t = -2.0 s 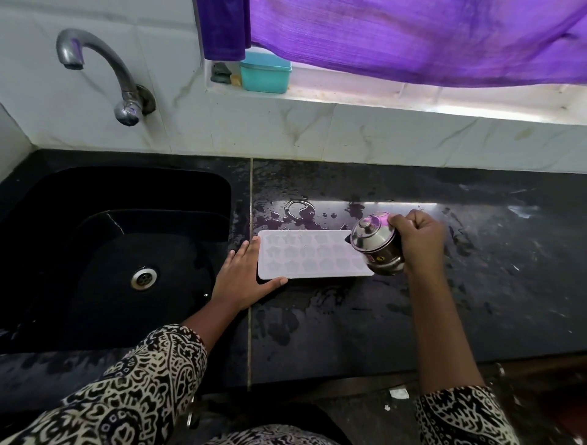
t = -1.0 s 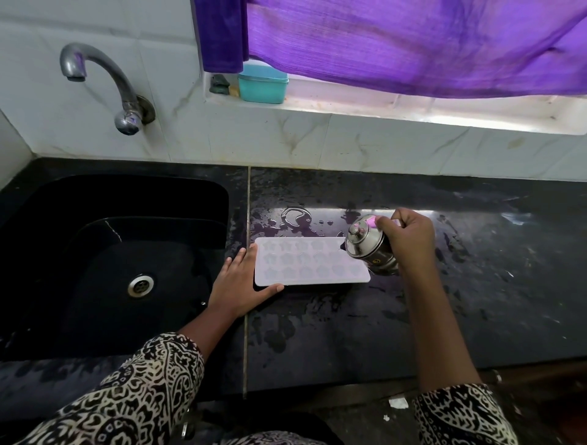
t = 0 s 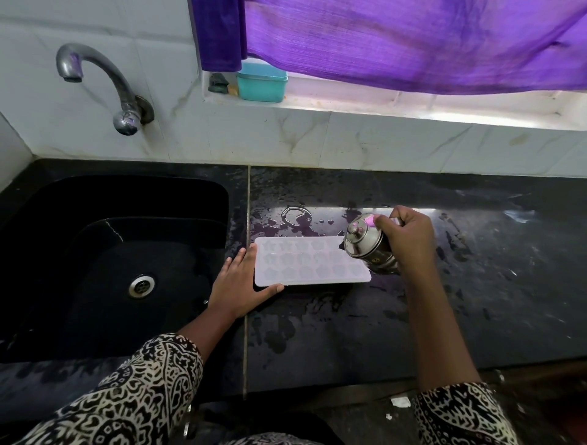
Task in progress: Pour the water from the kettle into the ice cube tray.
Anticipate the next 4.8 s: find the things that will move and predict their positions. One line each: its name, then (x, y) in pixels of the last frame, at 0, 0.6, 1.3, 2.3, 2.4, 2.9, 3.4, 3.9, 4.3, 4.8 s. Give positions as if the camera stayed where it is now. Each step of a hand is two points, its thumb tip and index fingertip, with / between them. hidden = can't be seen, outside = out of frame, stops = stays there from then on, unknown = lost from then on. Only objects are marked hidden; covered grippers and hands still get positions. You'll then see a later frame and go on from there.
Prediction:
small steel kettle: (371, 245) (372, 246) (369, 250) (385, 251) (385, 250) (383, 249) (384, 246) (384, 248) (386, 245) (396, 248)
right hand: (377, 218)/(396, 230) (380, 218)/(396, 230) (376, 222)/(393, 237) (394, 225)/(411, 238) (391, 225)/(409, 239) (389, 224)/(404, 237) (390, 220)/(404, 233) (392, 220)/(407, 234) (395, 218)/(411, 232) (413, 223)/(432, 236)

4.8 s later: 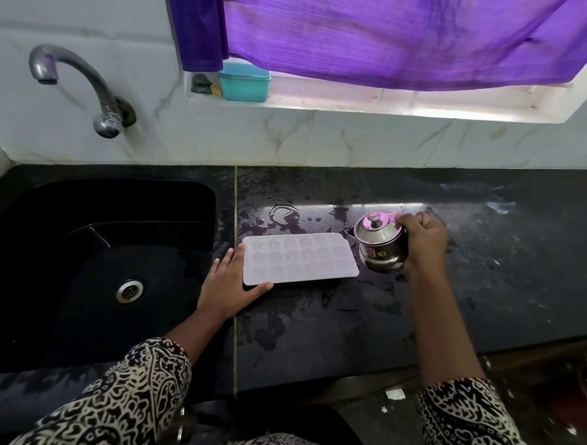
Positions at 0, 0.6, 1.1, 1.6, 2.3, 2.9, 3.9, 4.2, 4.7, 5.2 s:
right hand: (396, 217)/(414, 228) (395, 222)/(410, 233) (387, 222)/(405, 231) (385, 221)/(405, 230) (386, 220)/(403, 230) (388, 216)/(403, 226) (391, 222)/(406, 232) (387, 225)/(399, 235) (383, 225)/(397, 236) (395, 222)/(408, 228)

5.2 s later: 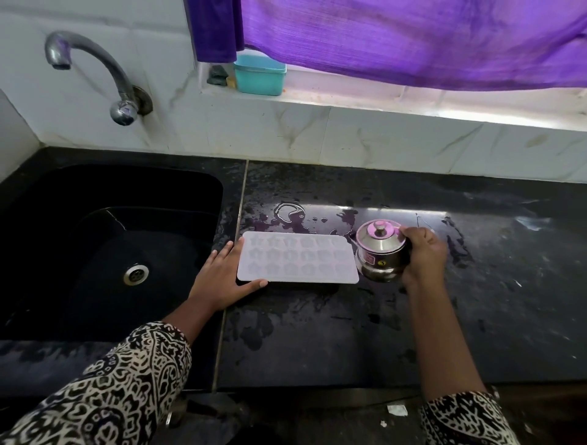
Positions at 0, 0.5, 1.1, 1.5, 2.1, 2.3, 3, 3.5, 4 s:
small steel kettle: (382, 250) (330, 203) (290, 201) stops
left hand: (266, 281)/(240, 236) (265, 277)/(241, 235) (265, 276)/(241, 234) (266, 276)/(241, 234) (244, 247)/(239, 237) (235, 246)/(231, 236) (241, 254)/(244, 245) (242, 251)/(244, 242) (238, 243)/(241, 236)
right hand: (400, 230)/(412, 238) (347, 187)/(353, 188) (303, 188)/(309, 191) (308, 187)/(312, 192) (364, 263)/(365, 258) (366, 264)/(365, 256) (354, 262)/(351, 255) (355, 261)/(354, 255) (359, 254)/(358, 248)

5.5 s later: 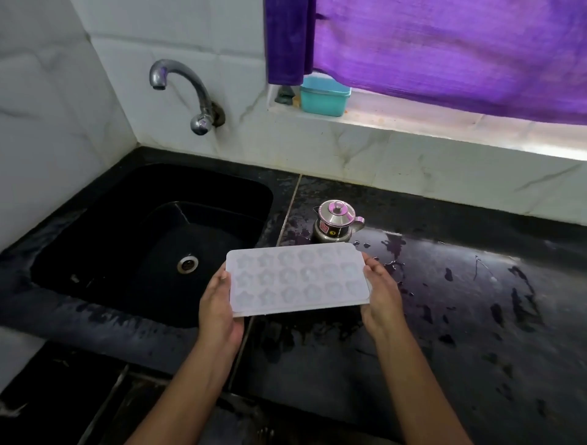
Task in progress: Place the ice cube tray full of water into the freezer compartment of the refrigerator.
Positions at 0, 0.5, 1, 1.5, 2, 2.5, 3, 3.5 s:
white ice cube tray: (297, 279) (275, 312) (213, 386) outside outside hidden hidden hidden
left hand: (230, 273)/(236, 264) (194, 332)/(199, 313) outside/(110, 424) outside unknown
right hand: (361, 268)/(355, 255) (333, 283)/(326, 270) (279, 324)/(268, 312) outside outside unknown

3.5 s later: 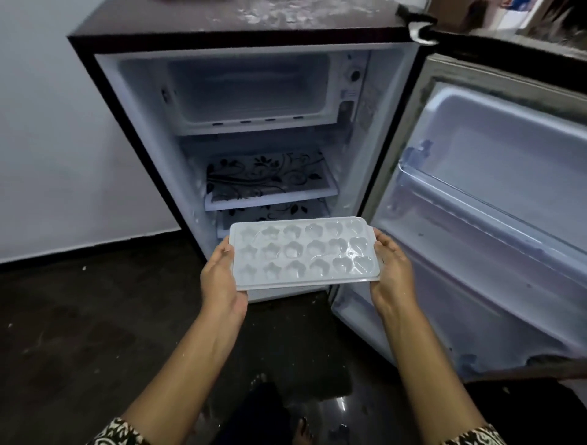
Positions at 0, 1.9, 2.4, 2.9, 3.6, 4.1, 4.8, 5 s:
white ice cube tray: (304, 253) hidden hidden (257, 95) stops

